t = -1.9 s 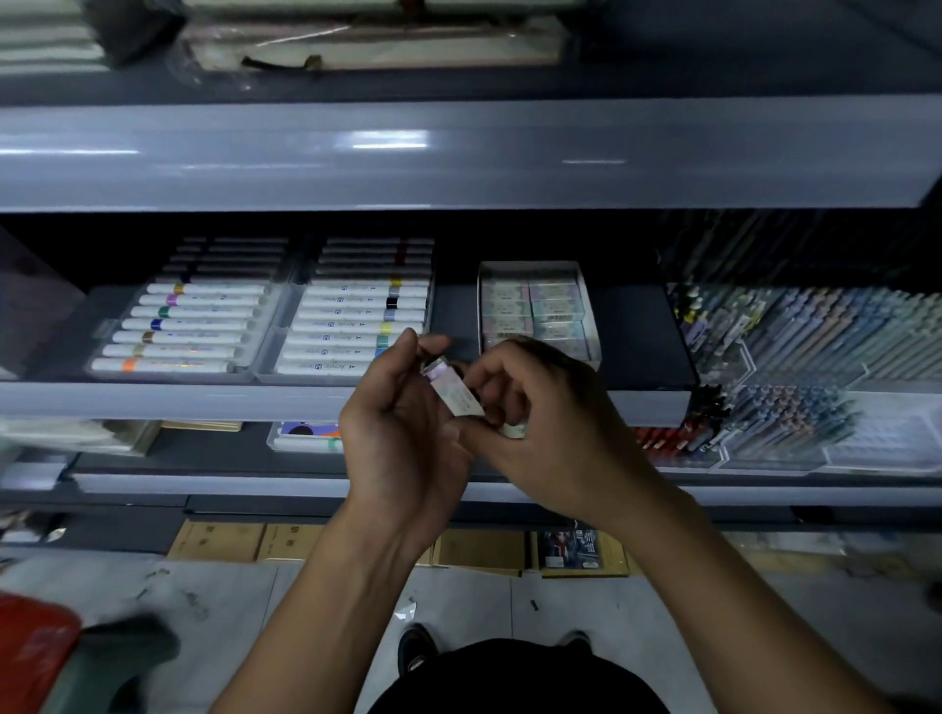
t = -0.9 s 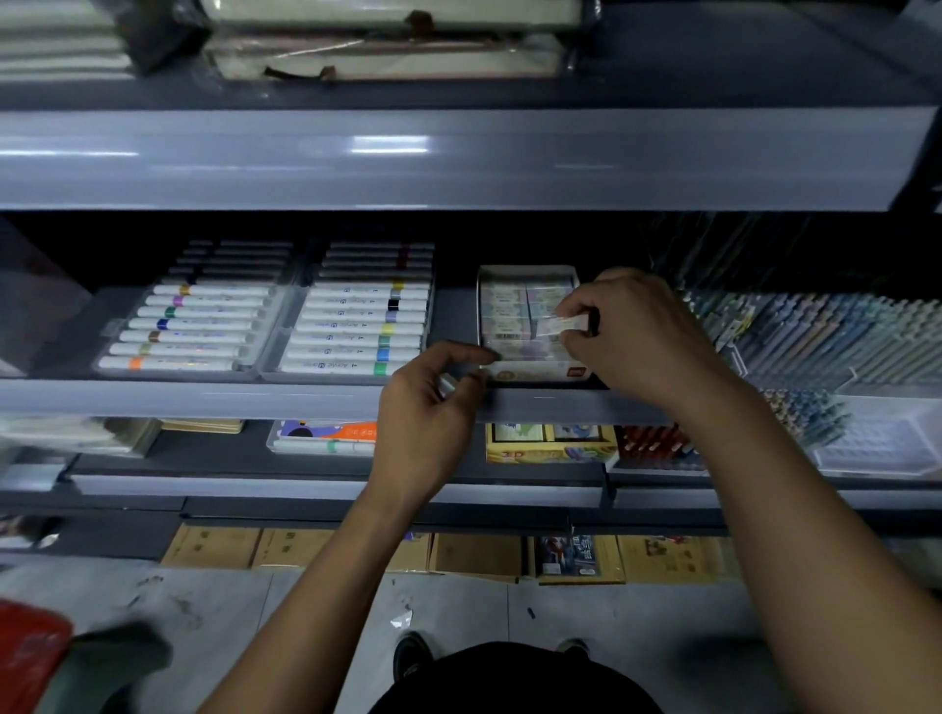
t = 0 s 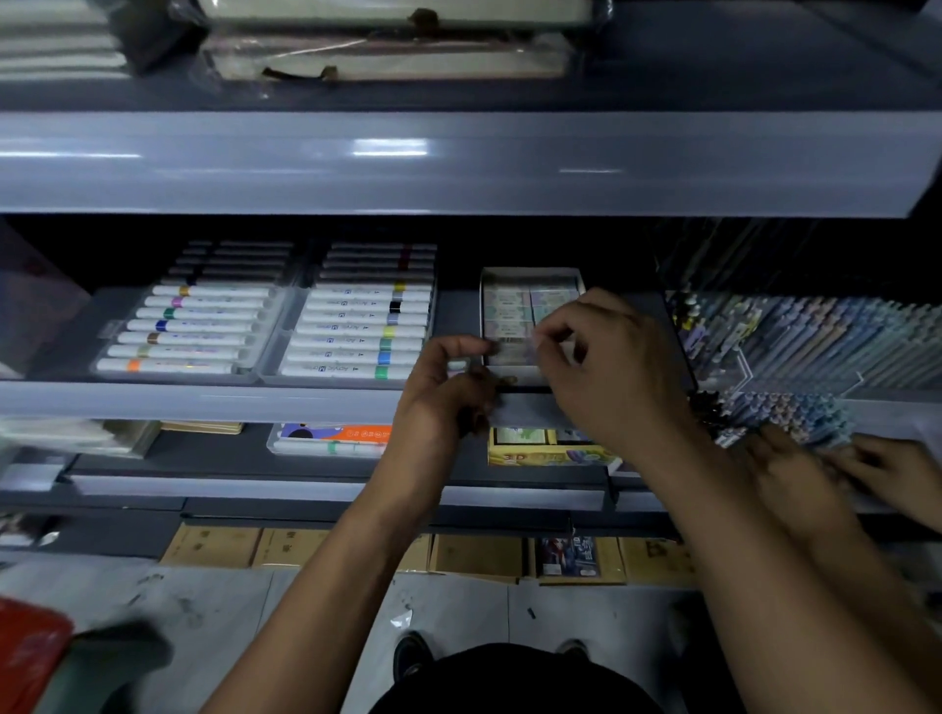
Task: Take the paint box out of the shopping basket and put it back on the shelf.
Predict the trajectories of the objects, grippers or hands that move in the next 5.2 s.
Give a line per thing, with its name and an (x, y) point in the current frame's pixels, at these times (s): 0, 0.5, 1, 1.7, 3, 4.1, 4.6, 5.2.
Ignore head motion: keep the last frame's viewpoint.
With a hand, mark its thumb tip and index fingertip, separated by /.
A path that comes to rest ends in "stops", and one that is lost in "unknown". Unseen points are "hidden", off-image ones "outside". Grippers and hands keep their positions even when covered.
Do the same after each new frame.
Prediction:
small white wrapped eraser: (465, 389) (480, 389) (501, 348) (510, 350) hidden (511, 347) (511, 347) hidden
small white wrapped eraser: hidden hidden hidden (449, 392) (519, 360) (556, 348) (553, 349) hidden
left hand: (483, 395)/(493, 357) (454, 335)/(490, 350) (467, 373)/(486, 368) (468, 388)/(492, 367) (475, 353)/(489, 362) (463, 374)/(492, 358) (450, 378)/(473, 373) (348, 524)/(358, 523)
right hand: (545, 339)/(544, 345) (476, 407)/(493, 387) (508, 358)/(512, 348) (510, 356)/(521, 353) (529, 367)/(529, 354) (569, 348)/(573, 357) (567, 355)/(571, 356) (426, 526)/(435, 519)

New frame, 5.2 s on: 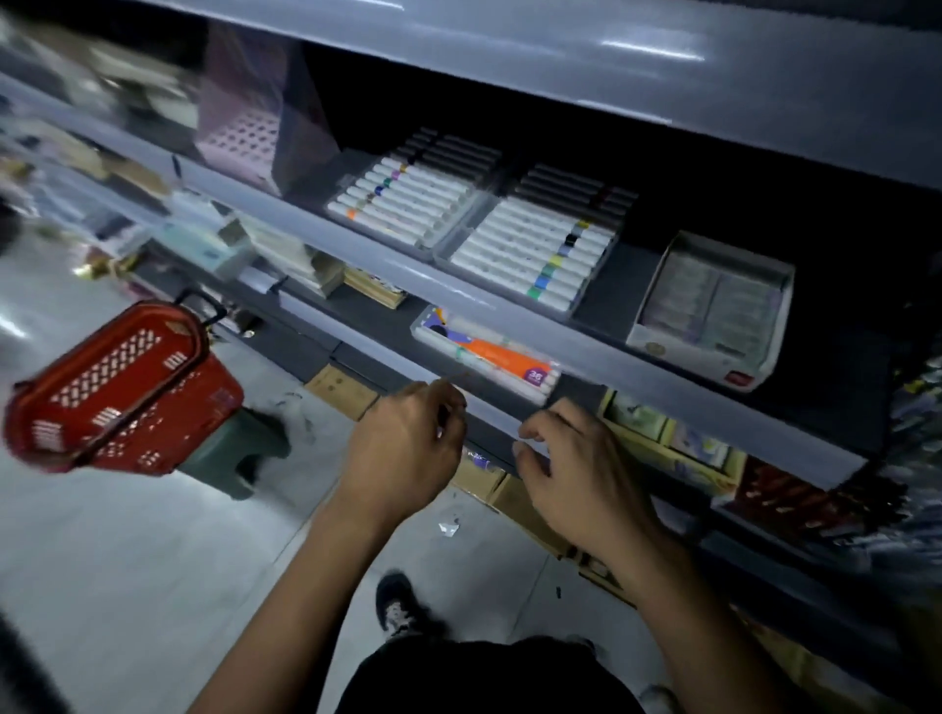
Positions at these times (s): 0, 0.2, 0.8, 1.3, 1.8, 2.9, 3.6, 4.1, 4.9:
left hand: (455, 406)/(462, 410) (355, 421)/(367, 421) outside outside outside (80, 392)/(82, 397) (158, 443)/(167, 447) (154, 442)/(167, 443) (146, 443)/(147, 435)
right hand: (515, 442)/(524, 441) (425, 440)/(433, 439) (62, 445)/(80, 446) outside outside (117, 379)/(123, 381) (172, 433)/(178, 429) (156, 425)/(150, 426) (158, 423)/(171, 414)

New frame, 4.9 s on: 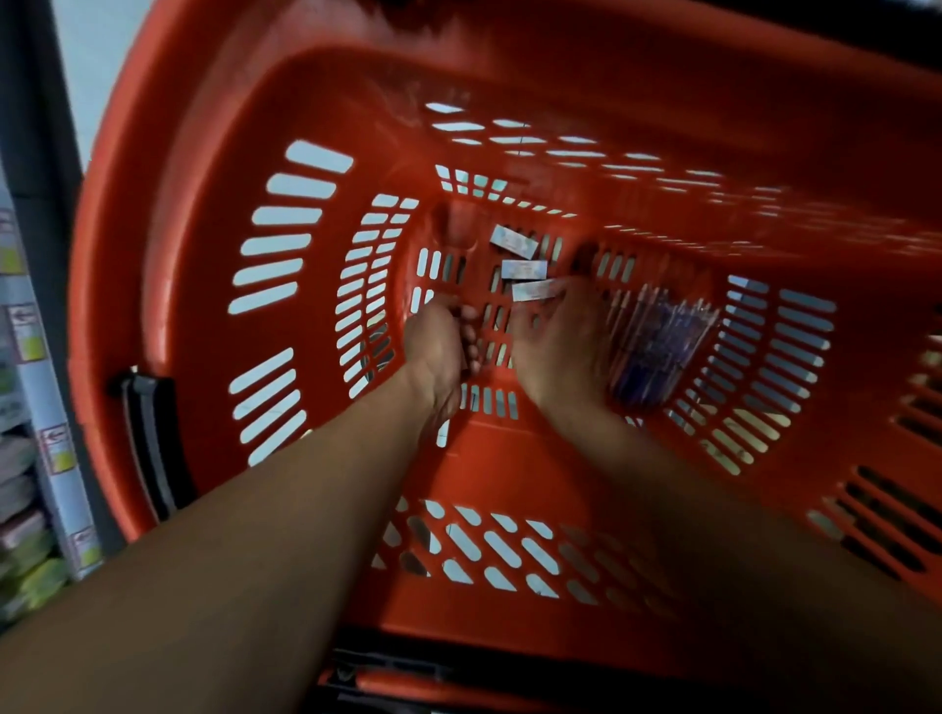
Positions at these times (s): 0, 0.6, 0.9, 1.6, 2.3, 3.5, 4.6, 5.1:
small white wrapped eraser: (475, 321) (461, 341) hidden hidden hidden hidden hidden hidden
small white wrapped eraser: (537, 290) (486, 332) hidden hidden hidden hidden hidden hidden
small white wrapped eraser: (524, 269) (524, 269) (518, 269) (469, 332) hidden hidden hidden hidden
left hand: (456, 308)/(477, 318) (460, 292)/(496, 308) (468, 308)/(476, 318) (474, 285)/(490, 314) (483, 271)/(501, 318) unknown
right hand: (518, 301)/(554, 284) (481, 363)/(486, 300) (516, 303)/(521, 267) (469, 348)/(487, 349) (511, 255)/(536, 219) unknown

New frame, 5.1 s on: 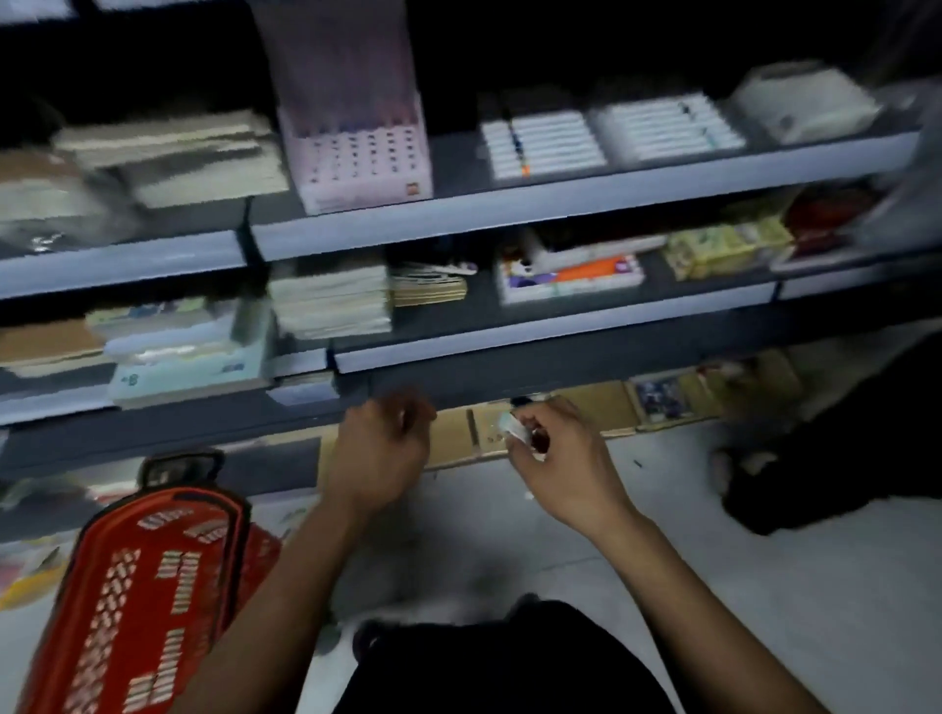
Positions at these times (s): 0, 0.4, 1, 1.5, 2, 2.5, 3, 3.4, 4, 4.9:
small white wrapped eraser: hidden hidden hidden hidden hidden hidden (827, 109) (836, 101) (867, 80) (837, 99)
small white wrapped eraser: (515, 430) (717, 416) (867, 280) (896, 122) (853, 81) (812, 105) (821, 98) (829, 92) (842, 82) (842, 82)
left hand: (418, 405)/(436, 424) (647, 361)/(648, 380) (796, 238)/(811, 248) (839, 116)/(839, 128) (811, 111)/(817, 108) (800, 114)/(813, 111) (777, 50)/(825, 91) (792, 56)/(835, 81) (832, 95)/(840, 92) (794, 123)/(813, 112)
right hand: (511, 443)/(512, 432) (704, 431)/(710, 423) (850, 296)/(856, 286) (886, 141)/(889, 123) (854, 88)/(852, 80) (828, 111)/(810, 117) (862, 89)/(850, 87) (849, 112)/(837, 107) (879, 73)/(873, 58) (854, 95)/(842, 96)

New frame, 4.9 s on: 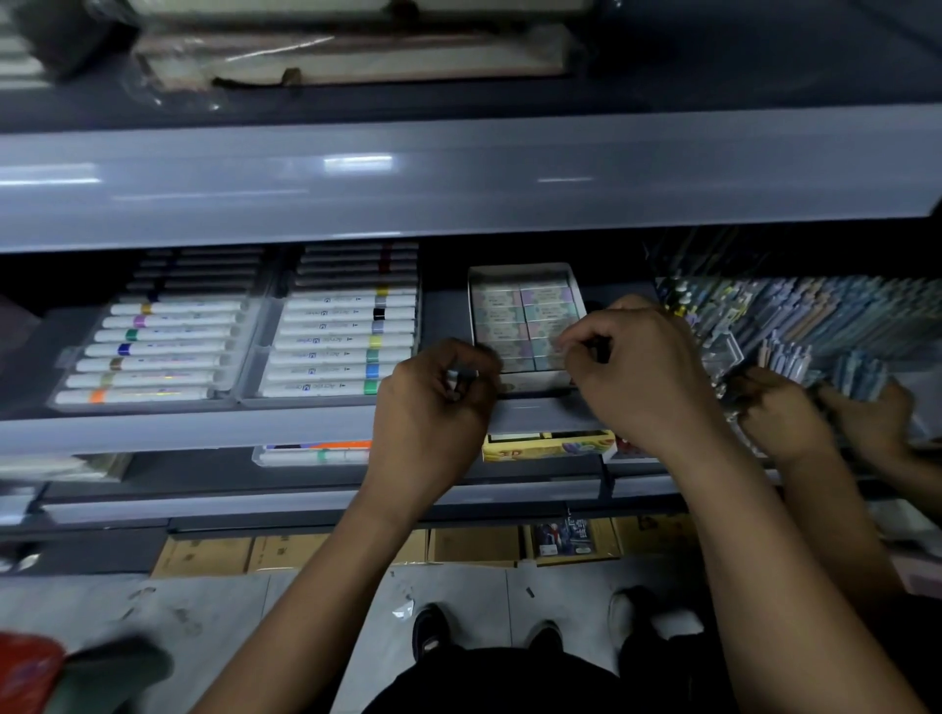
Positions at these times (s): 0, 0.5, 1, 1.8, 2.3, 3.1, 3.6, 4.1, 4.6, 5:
small white wrapped eraser: hidden hidden hidden hidden hidden hidden hidden (497, 370) (515, 349) (501, 342)
small white wrapped eraser: hidden hidden hidden hidden (451, 350) (558, 320) (544, 302) stops
small white wrapped eraser: hidden (461, 374) (494, 333) (494, 303) stops
left hand: (478, 378)/(497, 372) (428, 308)/(471, 316) (450, 356)/(467, 361) (466, 386)/(487, 375) (463, 357)/(480, 342) (460, 376)/(498, 371) (449, 370)/(482, 356) (469, 342)/(473, 355) (450, 366)/(474, 350) (460, 388)/(486, 366)
right hand: (574, 346)/(556, 346) (454, 417)/(481, 382) (496, 353)/(506, 335) (506, 325)/(504, 288) (490, 382)/(494, 349) (572, 335)/(575, 322) (564, 330)/(570, 303) (496, 385)/(507, 355) (529, 362)/(530, 349) (522, 360)/(516, 330)

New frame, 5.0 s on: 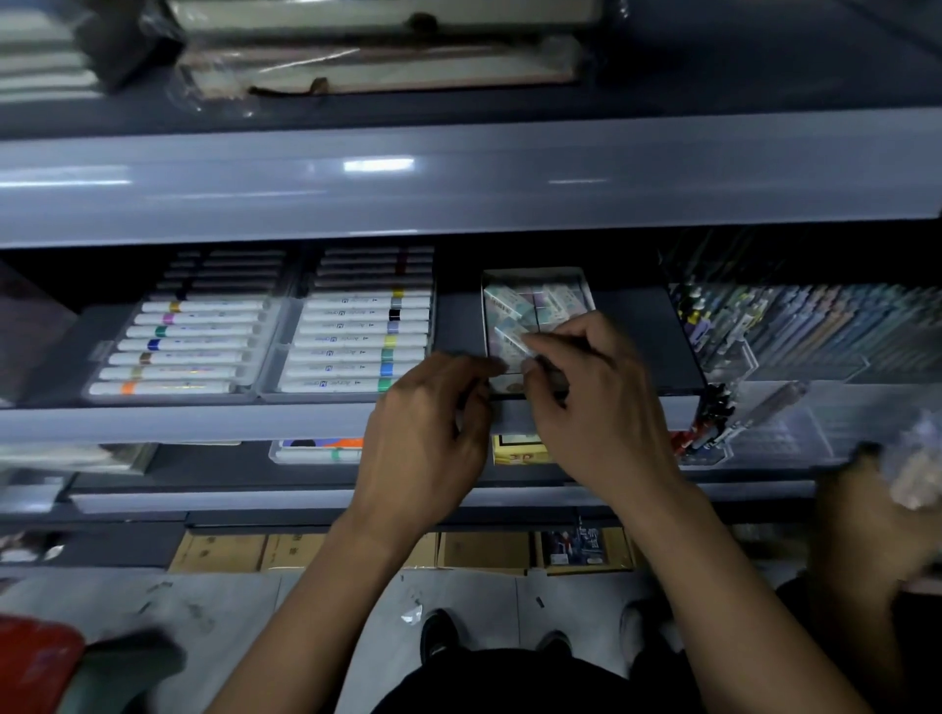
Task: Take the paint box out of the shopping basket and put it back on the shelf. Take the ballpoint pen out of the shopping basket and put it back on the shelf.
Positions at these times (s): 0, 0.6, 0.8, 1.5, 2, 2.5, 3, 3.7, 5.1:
left hand: (472, 387)/(498, 366) (391, 466)/(406, 445) (334, 540)/(344, 524) outside outside outside outside outside outside
right hand: (534, 361)/(529, 332) (445, 460)/(441, 457) (407, 512)/(406, 510) outside/(86, 710) outside outside outside outside outside/(16, 710)

